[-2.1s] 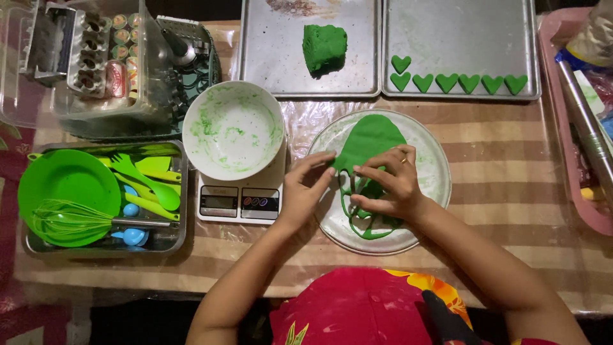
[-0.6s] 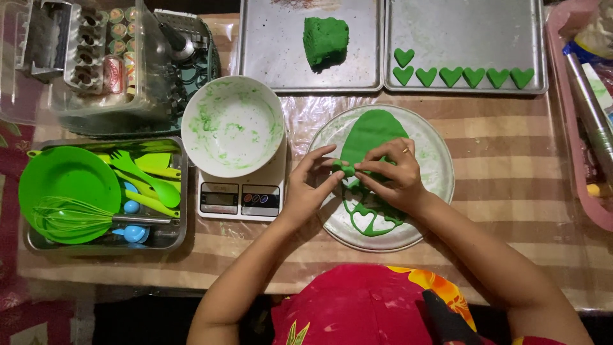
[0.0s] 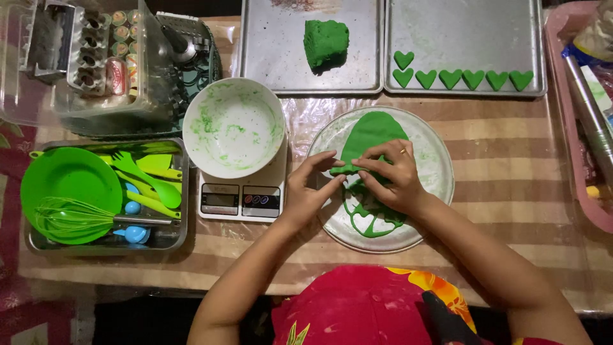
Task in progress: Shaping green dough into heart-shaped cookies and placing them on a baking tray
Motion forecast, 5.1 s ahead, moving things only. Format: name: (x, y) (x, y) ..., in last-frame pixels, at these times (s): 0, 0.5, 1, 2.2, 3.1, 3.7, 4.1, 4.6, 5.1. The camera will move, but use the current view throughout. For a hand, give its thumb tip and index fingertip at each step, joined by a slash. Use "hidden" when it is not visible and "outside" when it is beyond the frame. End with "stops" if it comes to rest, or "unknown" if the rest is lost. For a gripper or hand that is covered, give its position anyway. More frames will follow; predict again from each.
left hand: (345, 176)/(335, 150) (342, 178)/(340, 159) (339, 177)/(342, 161) (340, 173)/(330, 148) (343, 176)/(336, 152) (349, 182)/(342, 159) (349, 179)/(344, 159) (346, 178)/(343, 155) (342, 175)/(335, 150)
right hand: (359, 171)/(355, 165) (357, 172)/(353, 167) (355, 172)/(354, 168) (355, 173)/(351, 163) (358, 171)/(358, 165) (358, 173)/(355, 170) (360, 167)/(356, 168) (368, 160)/(360, 165) (359, 171)/(357, 167)

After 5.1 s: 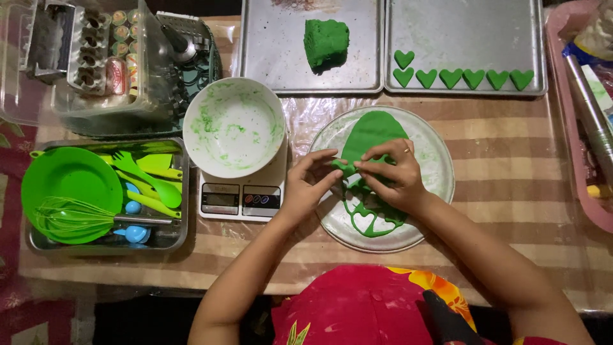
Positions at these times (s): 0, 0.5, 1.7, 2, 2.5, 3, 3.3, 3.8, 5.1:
left hand: (342, 174)/(336, 150) (339, 171)/(332, 148) (344, 177)/(332, 145) (346, 178)/(333, 146) (347, 181)/(341, 157) (344, 179)/(334, 150) (345, 178)/(338, 147) (345, 179)/(342, 164) (343, 178)/(340, 160)
right hand: (360, 171)/(357, 167) (360, 174)/(357, 172) (354, 177)/(357, 169) (352, 180)/(352, 170) (351, 181)/(354, 172) (354, 181)/(354, 173) (354, 180)/(353, 172) (351, 185)/(354, 169) (366, 169)/(360, 153)

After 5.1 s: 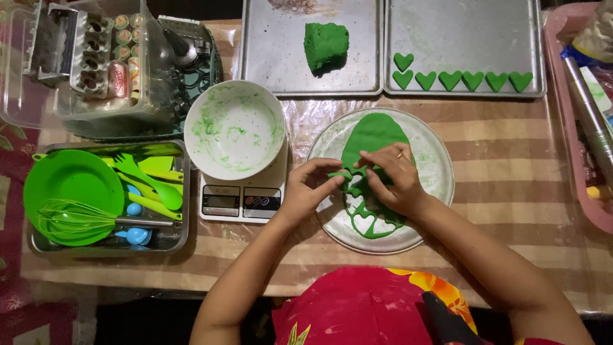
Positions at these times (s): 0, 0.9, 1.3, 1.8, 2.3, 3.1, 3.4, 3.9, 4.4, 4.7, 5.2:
right hand: (366, 171)/(359, 154) (362, 173)/(359, 171) (354, 181)/(354, 171) (355, 182)/(353, 171) (356, 178)/(355, 176) (357, 179)/(356, 177) (358, 177)/(357, 176) (354, 189)/(359, 177) (351, 189)/(353, 185) (354, 187)/(353, 184) (357, 185)/(359, 182)

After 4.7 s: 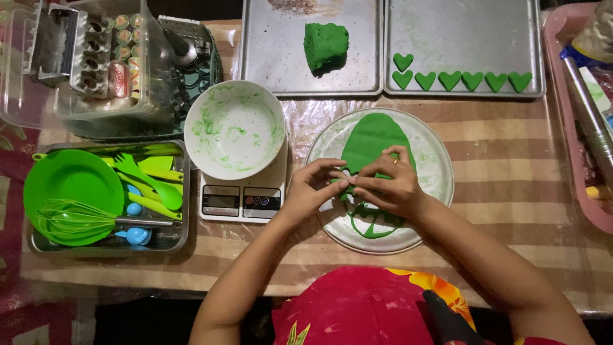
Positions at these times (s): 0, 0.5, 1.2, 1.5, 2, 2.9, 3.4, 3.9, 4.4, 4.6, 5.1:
right hand: (355, 187)/(353, 184) (357, 184)/(359, 182) (352, 188)/(353, 183) (356, 184)/(354, 184) (363, 185)/(358, 182) (352, 188)/(351, 182) (352, 184)/(352, 177) (354, 185)/(356, 175) (356, 176)/(357, 168) stops

